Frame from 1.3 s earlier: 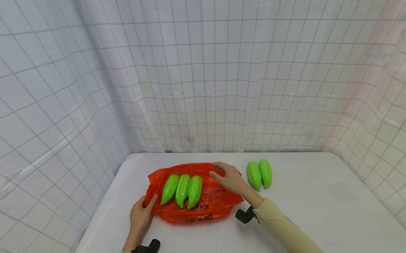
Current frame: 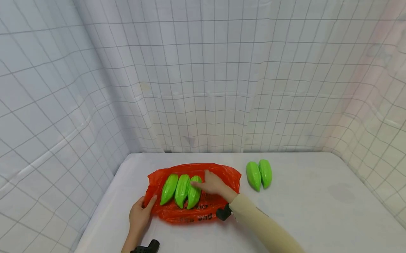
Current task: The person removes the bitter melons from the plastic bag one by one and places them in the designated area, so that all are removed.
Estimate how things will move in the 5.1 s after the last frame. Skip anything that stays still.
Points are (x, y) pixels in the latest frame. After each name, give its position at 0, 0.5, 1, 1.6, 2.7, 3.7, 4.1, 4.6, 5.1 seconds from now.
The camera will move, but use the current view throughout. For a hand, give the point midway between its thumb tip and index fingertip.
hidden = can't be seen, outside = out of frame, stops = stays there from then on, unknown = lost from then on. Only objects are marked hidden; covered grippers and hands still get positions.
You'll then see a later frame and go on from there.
green bitter melon: (194, 192) (194, 192) (194, 192) (194, 192) (195, 192) (195, 192) (197, 191) (198, 189) (199, 184)

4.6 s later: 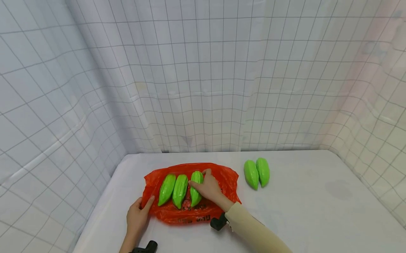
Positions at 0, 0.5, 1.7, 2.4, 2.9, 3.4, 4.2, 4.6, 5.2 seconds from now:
green bitter melon: (196, 189) (197, 184) (203, 172) (216, 162) (228, 158) (240, 156) (261, 155) (267, 157) (272, 159)
right hand: (190, 177) (190, 173) (199, 161) (212, 153) (223, 149) (235, 147) (257, 148) (263, 150) (268, 152)

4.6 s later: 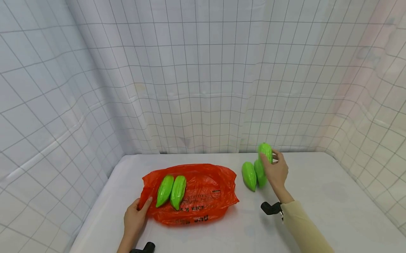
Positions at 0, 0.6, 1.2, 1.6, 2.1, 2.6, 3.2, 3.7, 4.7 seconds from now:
green bitter melon: (265, 158) (270, 161) (271, 163) (271, 165) (271, 166) (272, 168) (272, 169) stops
right hand: (260, 152) (266, 153) (267, 156) (267, 157) (267, 159) (268, 160) (267, 162) (267, 163) (267, 165)

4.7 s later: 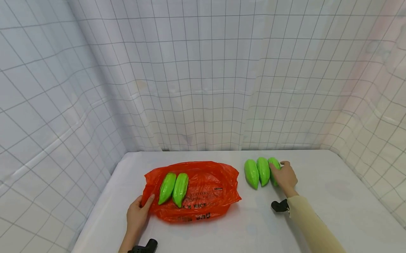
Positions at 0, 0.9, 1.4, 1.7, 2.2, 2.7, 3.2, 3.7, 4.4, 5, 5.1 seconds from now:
right hand: (270, 163) (272, 163) (267, 158) (256, 154) (235, 152) (213, 157) (195, 166) (187, 173) (181, 176) stops

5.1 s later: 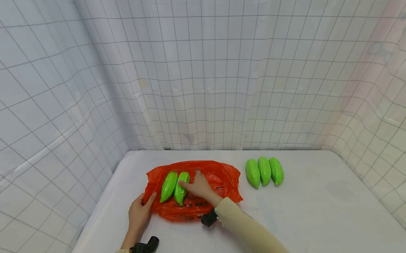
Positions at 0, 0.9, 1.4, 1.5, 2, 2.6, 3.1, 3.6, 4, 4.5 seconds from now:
green bitter melon: (181, 188) (181, 188) (181, 188) (181, 188) (181, 188) (182, 187) (184, 184) (186, 182) (188, 179) (191, 176)
right hand: (182, 176) (180, 176) (180, 176) (180, 176) (179, 176) (177, 178) (178, 174) (180, 171) (182, 168) (185, 164)

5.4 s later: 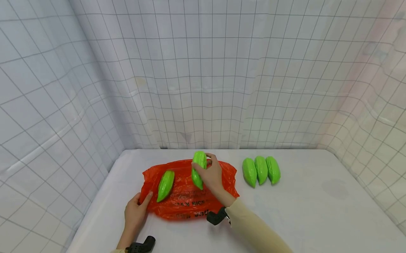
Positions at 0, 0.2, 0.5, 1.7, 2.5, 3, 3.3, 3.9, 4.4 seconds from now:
green bitter melon: (199, 169) (202, 169) (210, 169) (241, 171) (253, 179) (260, 189) (261, 193) (263, 196) (263, 197)
right hand: (192, 158) (196, 158) (204, 158) (235, 161) (246, 169) (250, 179) (252, 183) (254, 187) (254, 189)

